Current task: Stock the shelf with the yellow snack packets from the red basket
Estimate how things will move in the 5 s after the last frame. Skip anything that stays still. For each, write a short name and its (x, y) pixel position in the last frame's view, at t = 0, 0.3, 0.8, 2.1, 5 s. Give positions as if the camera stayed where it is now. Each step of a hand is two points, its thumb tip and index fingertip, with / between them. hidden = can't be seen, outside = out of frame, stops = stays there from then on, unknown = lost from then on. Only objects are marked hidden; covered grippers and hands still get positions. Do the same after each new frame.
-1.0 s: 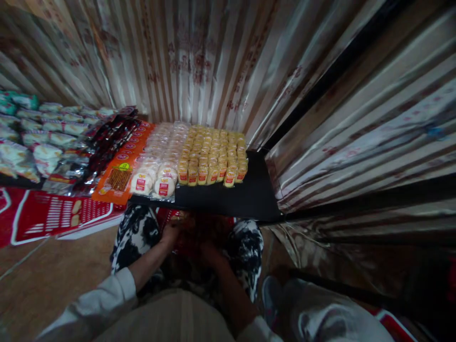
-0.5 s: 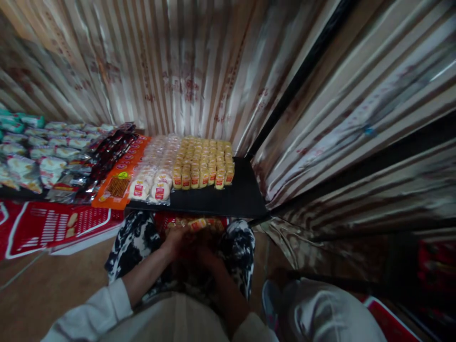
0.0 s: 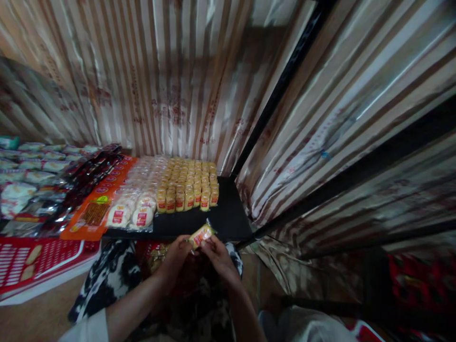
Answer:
yellow snack packet: (201, 236) (221, 209) (230, 176) (222, 170) (216, 170)
left hand: (193, 241)/(194, 240) (214, 217)/(213, 212) (221, 183)/(229, 175) (223, 180)/(223, 176) (194, 264)/(196, 258)
right hand: (202, 242)/(199, 240) (220, 213)/(219, 211) (230, 181)/(229, 176) (221, 174)/(221, 172) (196, 253)/(196, 250)

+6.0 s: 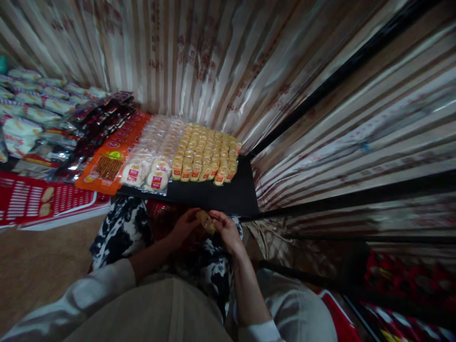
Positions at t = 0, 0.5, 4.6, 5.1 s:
yellow snack packet: (206, 221) (209, 213) (239, 152) (239, 152)
left hand: (202, 221)/(201, 211) (209, 213)/(207, 210) (196, 215)/(197, 216) unknown
right hand: (212, 220)/(210, 213) (226, 211)/(217, 210) (202, 223)/(197, 223) (201, 225)/(197, 218)

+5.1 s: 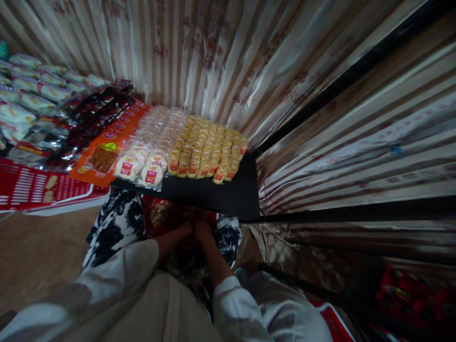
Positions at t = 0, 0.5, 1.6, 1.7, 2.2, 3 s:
yellow snack packet: hidden hidden (203, 220) (207, 217) (224, 205) (253, 179)
right hand: (197, 224)/(194, 215) (196, 227)/(193, 212) (209, 223)/(207, 211) (213, 222)/(211, 210) (229, 206)/(225, 202) (248, 185)/(252, 174)

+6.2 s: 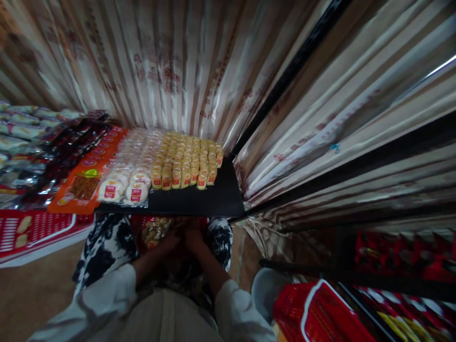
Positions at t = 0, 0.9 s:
left hand: (183, 234)/(188, 228) (199, 206)/(201, 198)
right hand: (184, 237)/(184, 233) (211, 218)/(214, 208)

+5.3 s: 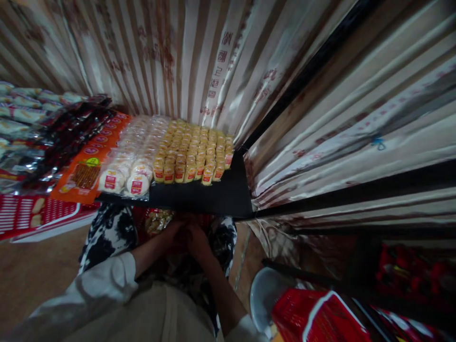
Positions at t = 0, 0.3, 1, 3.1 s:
yellow snack packet: hidden hidden (213, 215) (229, 167)
right hand: (189, 233)/(181, 229) (199, 227)/(194, 221) (218, 224)/(215, 212) (228, 170)/(231, 164)

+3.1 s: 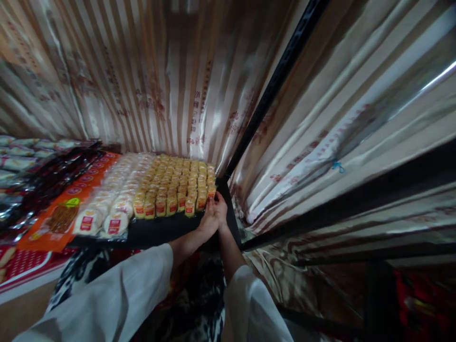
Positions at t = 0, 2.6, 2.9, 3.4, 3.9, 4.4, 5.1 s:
yellow snack packet: hidden hidden (165, 292) (190, 290) (216, 245) (216, 208) (215, 196)
right hand: (211, 198)/(214, 192) (178, 298)/(170, 300) (177, 301)/(171, 293) (194, 295)/(194, 276) (220, 249)/(219, 235) (218, 211)/(218, 202) (216, 198)/(215, 191)

